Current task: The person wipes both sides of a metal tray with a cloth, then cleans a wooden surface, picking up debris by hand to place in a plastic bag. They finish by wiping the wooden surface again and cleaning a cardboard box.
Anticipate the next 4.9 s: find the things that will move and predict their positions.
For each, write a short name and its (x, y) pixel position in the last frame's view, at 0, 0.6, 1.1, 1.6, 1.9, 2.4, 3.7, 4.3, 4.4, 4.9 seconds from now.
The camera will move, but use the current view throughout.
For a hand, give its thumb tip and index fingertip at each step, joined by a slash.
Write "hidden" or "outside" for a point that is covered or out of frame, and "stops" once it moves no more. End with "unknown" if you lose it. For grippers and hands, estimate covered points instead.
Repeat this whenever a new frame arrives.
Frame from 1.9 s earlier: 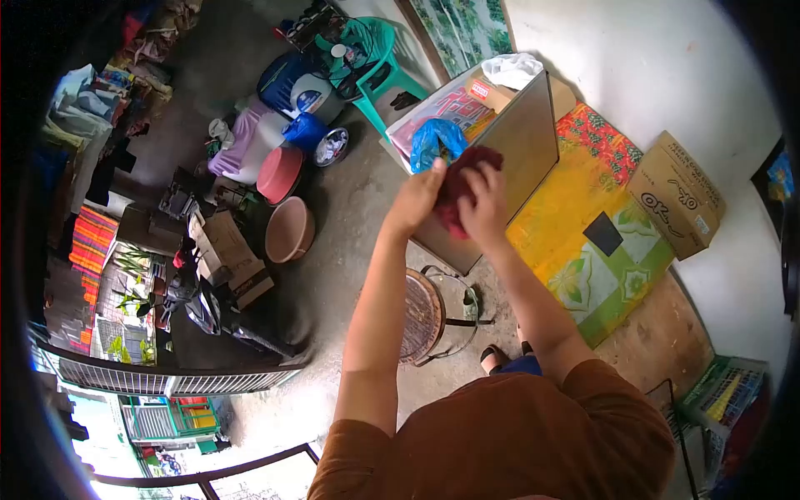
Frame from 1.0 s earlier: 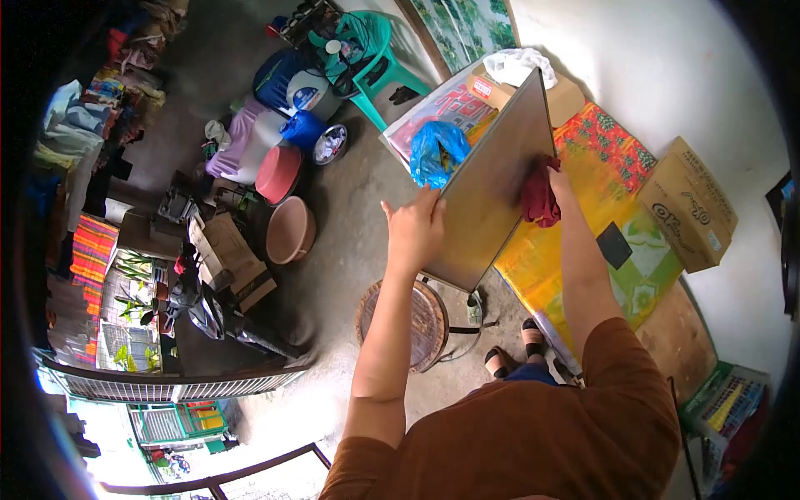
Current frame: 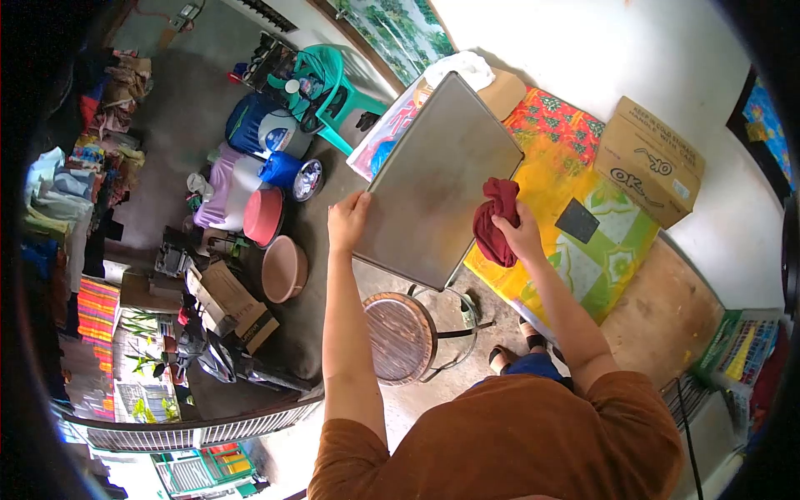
metal baking tray: (438, 182) (445, 183) (448, 177) (456, 186) (466, 187) (467, 183) (427, 187) (423, 193) (426, 192) (436, 188)
dark red cloth: (495, 222) (486, 122) (423, 172) (408, 269) (453, 304) (462, 183) (467, 252) (479, 217) (483, 190) (432, 291)
left hand: (367, 196)/(364, 195) (387, 203)/(379, 196) (382, 192)/(382, 206) (393, 196)/(392, 193) (403, 196)/(402, 193) (412, 199)/(400, 200) (360, 215)/(359, 224) (365, 198)/(362, 208) stops
right hand: (494, 218)/(501, 200) (482, 102)/(501, 81) (418, 179)/(427, 155) (397, 291)/(385, 275) (449, 306)/(444, 292) (469, 168)/(476, 140) (474, 231)/(485, 225) (487, 195)/(488, 183) (482, 171)/(491, 163) (443, 311)/(432, 303)

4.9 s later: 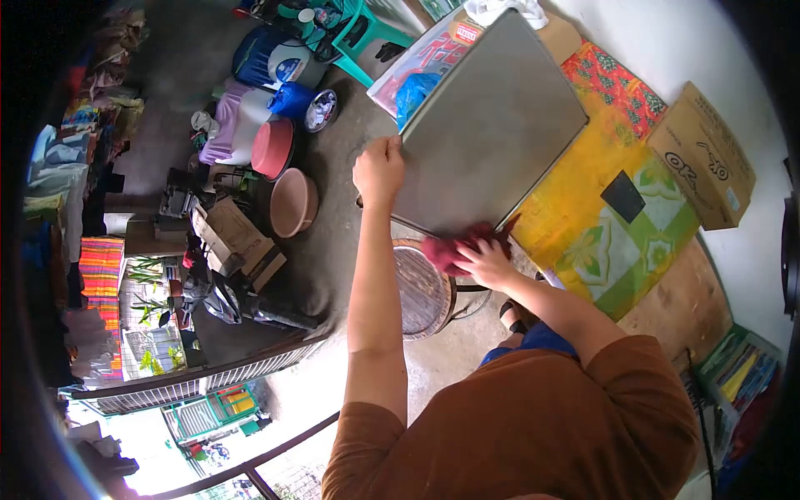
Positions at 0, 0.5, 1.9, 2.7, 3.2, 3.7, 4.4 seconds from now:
metal baking tray: (481, 135) (504, 141) (498, 196) (494, 195) (500, 187) (512, 185) (509, 202)
dark red cloth: (460, 247) (450, 228) (514, 275) (540, 189) (563, 145) (465, 160) (471, 246)
left hand: (397, 137)/(394, 144) (415, 136)/(408, 145) (511, 245)/(536, 242) (451, 255)/(440, 245) (448, 234)/(434, 224) (450, 236)/(435, 226) (427, 239)/(446, 231)
right hand: (470, 271)/(459, 262) (452, 253)/(441, 239) (520, 278)/(533, 250) (538, 174)/(561, 147) (545, 137)/(554, 118) (430, 168)/(435, 155) (457, 259)/(448, 247)

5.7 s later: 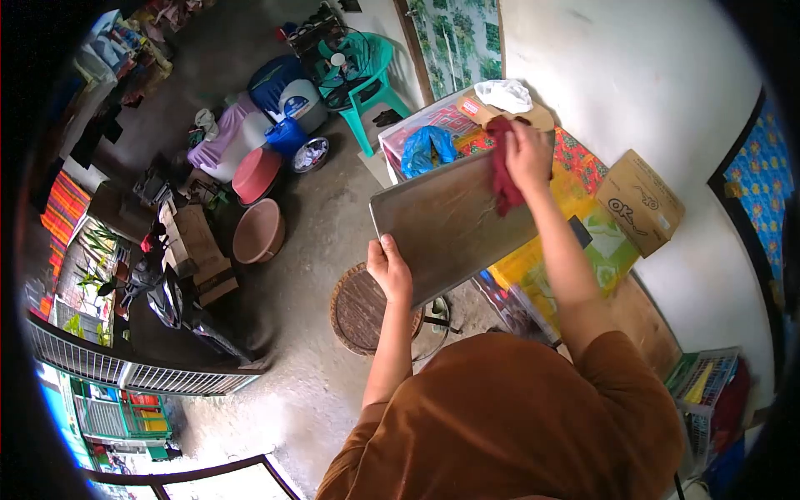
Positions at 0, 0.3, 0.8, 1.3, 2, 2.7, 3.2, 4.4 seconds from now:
metal baking tray: (456, 221) (461, 214) (428, 199) (381, 156) (410, 199) (297, 316) (348, 362) (311, 370)
dark red cloth: (505, 165) (547, 154) (513, 224) (407, 299) (462, 263) (350, 300) (357, 375) (296, 397)
left hand: (385, 233)/(390, 254) (386, 231)/(393, 251) (336, 224)/(353, 235) (297, 225)/(310, 216) (347, 273)/(361, 267) (275, 369)/(289, 353) (300, 420)/(301, 405) (274, 420)/(291, 395)
right hand: (509, 133)/(512, 123) (562, 124)/(562, 122) (531, 198)/(529, 196) (410, 267)/(416, 257) (445, 219)/(451, 209) (372, 326)/(369, 319) (379, 407)/(371, 389) (304, 422)/(292, 417)

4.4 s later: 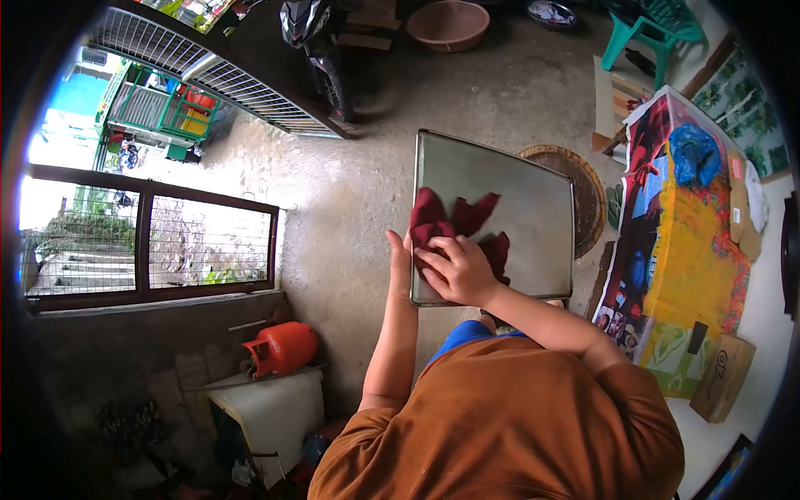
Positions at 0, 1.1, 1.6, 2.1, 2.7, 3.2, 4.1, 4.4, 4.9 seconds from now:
metal baking tray: (495, 220) (487, 231) (492, 231) (495, 237) (501, 239) (498, 238) (500, 226) (506, 221) (518, 214)
dark red cloth: (450, 234) (573, 194) (577, 269) (566, 303) (432, 338) (493, 214) (578, 225) (603, 253) (569, 256)
left hand: (385, 232)/(427, 215) (429, 272)/(428, 236) (431, 260)/(428, 236) (430, 259)/(428, 232) (438, 266)/(439, 241) (431, 261)/(433, 239) (439, 264)/(439, 234) (432, 250)/(433, 221) (448, 237)/(451, 199)
right hand: (430, 269)/(423, 252) (560, 182)/(565, 177) (573, 266)/(579, 265) (557, 294)/(564, 297) (411, 317)/(412, 310) (485, 228)/(487, 213) (574, 213)/(580, 209) (610, 229)/(621, 221) (569, 236)/(575, 233)

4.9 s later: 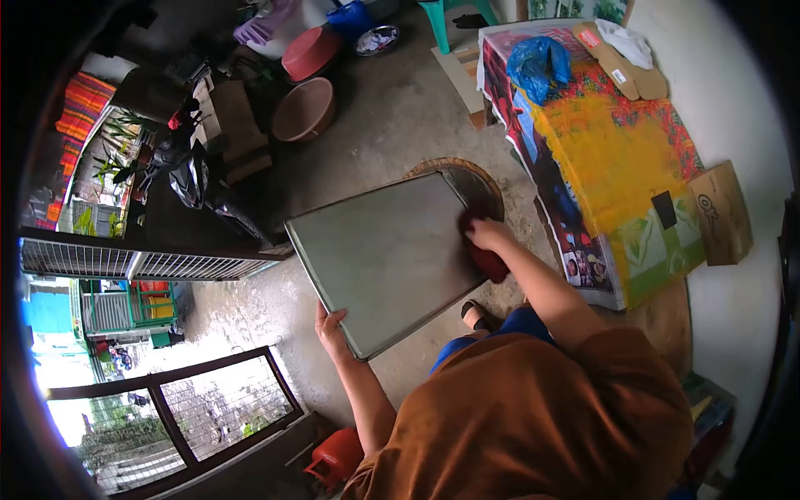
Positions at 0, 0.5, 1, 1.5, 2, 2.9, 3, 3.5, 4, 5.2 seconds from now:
metal baking tray: (388, 260) (361, 208) (374, 243) (399, 239) (415, 247) (429, 275) (423, 278) (440, 272) (433, 273) (446, 251)
dark red cloth: (482, 247) (520, 232) (501, 205) (503, 207) (519, 216) (569, 244) (519, 245) (409, 274) (518, 222) (639, 243)
left hand: (342, 315)/(332, 285) (345, 290)/(335, 260) (333, 322)/(326, 299) (340, 292)/(329, 272) (341, 291)/(336, 276) (371, 323)/(383, 317) (374, 323)/(387, 320) (384, 330)/(398, 329) (382, 328)/(394, 327) (338, 293)/(346, 307)
right hand: (468, 233)/(475, 224) (502, 207)/(508, 201) (478, 176)/(494, 156) (479, 173)/(488, 146) (496, 184)/(500, 177) (540, 225)/(554, 193) (481, 238)/(491, 201) (395, 284)/(388, 272) (501, 211)/(504, 200) (586, 255)/(596, 238)

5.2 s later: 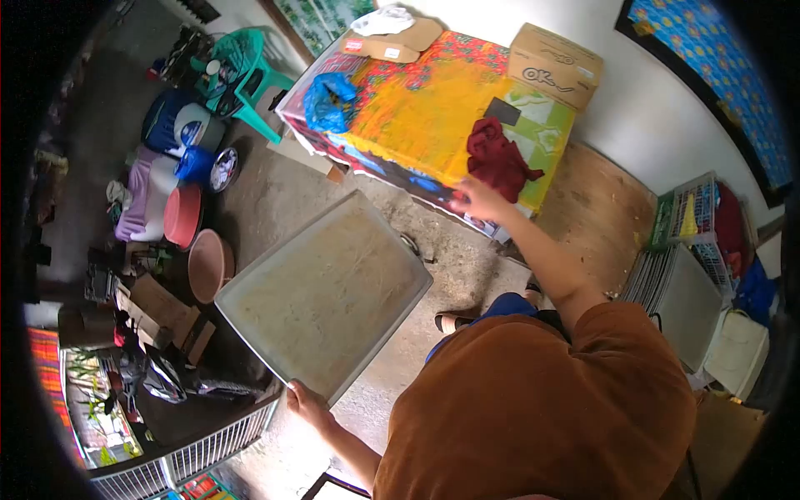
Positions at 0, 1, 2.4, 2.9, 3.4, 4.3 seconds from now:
metal baking tray: (325, 295) (656, 236) (690, 304) stops
dark red cloth: (498, 160) (498, 160) (498, 160) (498, 160) (498, 160) (638, 212)
left hand: (289, 379)/(302, 386) (608, 218)/(608, 228) (645, 239)/(648, 254) (652, 211)/(647, 192) (532, 169)/(502, 140) (556, 174)/(540, 146)
right hand: (452, 206)/(452, 187) (695, 285)/(692, 288) (668, 249)/(667, 245) (613, 200)/(598, 198) (622, 180)/(606, 183) (649, 196)/(649, 192)

